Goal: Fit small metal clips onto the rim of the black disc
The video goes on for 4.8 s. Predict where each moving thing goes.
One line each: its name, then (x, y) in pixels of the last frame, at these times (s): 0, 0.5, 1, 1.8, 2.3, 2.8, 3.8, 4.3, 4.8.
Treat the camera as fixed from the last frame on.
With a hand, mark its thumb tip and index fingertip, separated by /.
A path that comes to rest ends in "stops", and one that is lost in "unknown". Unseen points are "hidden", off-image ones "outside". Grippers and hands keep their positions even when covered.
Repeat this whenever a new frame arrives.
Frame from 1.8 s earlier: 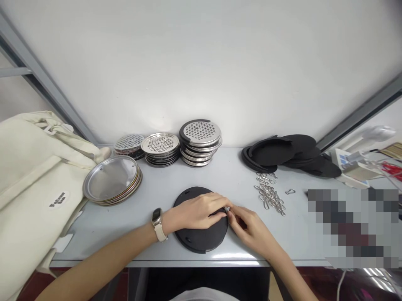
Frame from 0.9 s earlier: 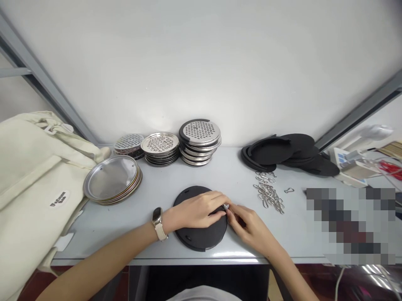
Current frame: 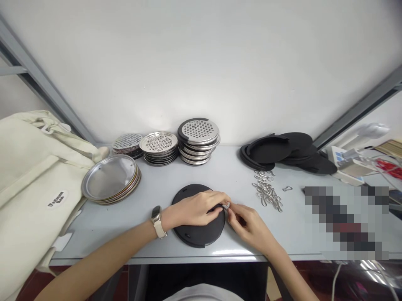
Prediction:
right hand: (228, 212)/(234, 223) (226, 209)/(229, 219) (227, 211)/(235, 224) (226, 211)/(236, 224) (227, 212)/(234, 222) (226, 212)/(233, 223) (226, 211)/(230, 222) (227, 212)/(225, 217) (228, 214)/(229, 221)

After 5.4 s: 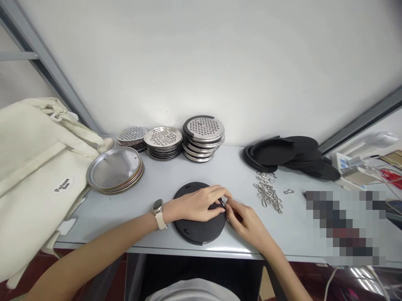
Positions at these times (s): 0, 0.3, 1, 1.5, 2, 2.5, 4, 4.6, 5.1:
left hand: (222, 210)/(233, 201) (222, 210)/(232, 202) (223, 211)/(231, 204) (222, 209)/(232, 200) (222, 209)/(232, 201) (223, 211)/(232, 204) (222, 211)/(229, 206) stops

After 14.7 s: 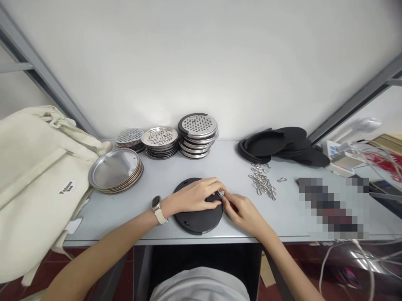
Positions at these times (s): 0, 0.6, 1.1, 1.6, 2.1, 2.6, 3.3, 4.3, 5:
left hand: (219, 202)/(227, 196) (219, 202)/(228, 195) (219, 202)/(225, 196) (220, 202)/(226, 196) (218, 199)/(226, 194) (219, 202)/(227, 195) (220, 202)/(229, 194) (218, 201)/(227, 196) (218, 199)/(219, 191)

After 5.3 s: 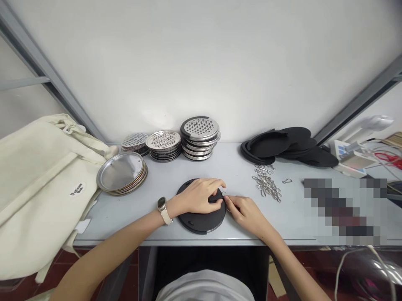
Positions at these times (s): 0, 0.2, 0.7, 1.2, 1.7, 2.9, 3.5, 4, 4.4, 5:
left hand: (220, 200)/(225, 190) (220, 200)/(226, 191) (221, 203)/(226, 197) (221, 203)/(224, 198) (221, 203)/(221, 200) (222, 203)/(220, 203) (223, 200)/(225, 202) (223, 193)/(223, 196) (224, 198)/(226, 197) (220, 203)/(227, 200)

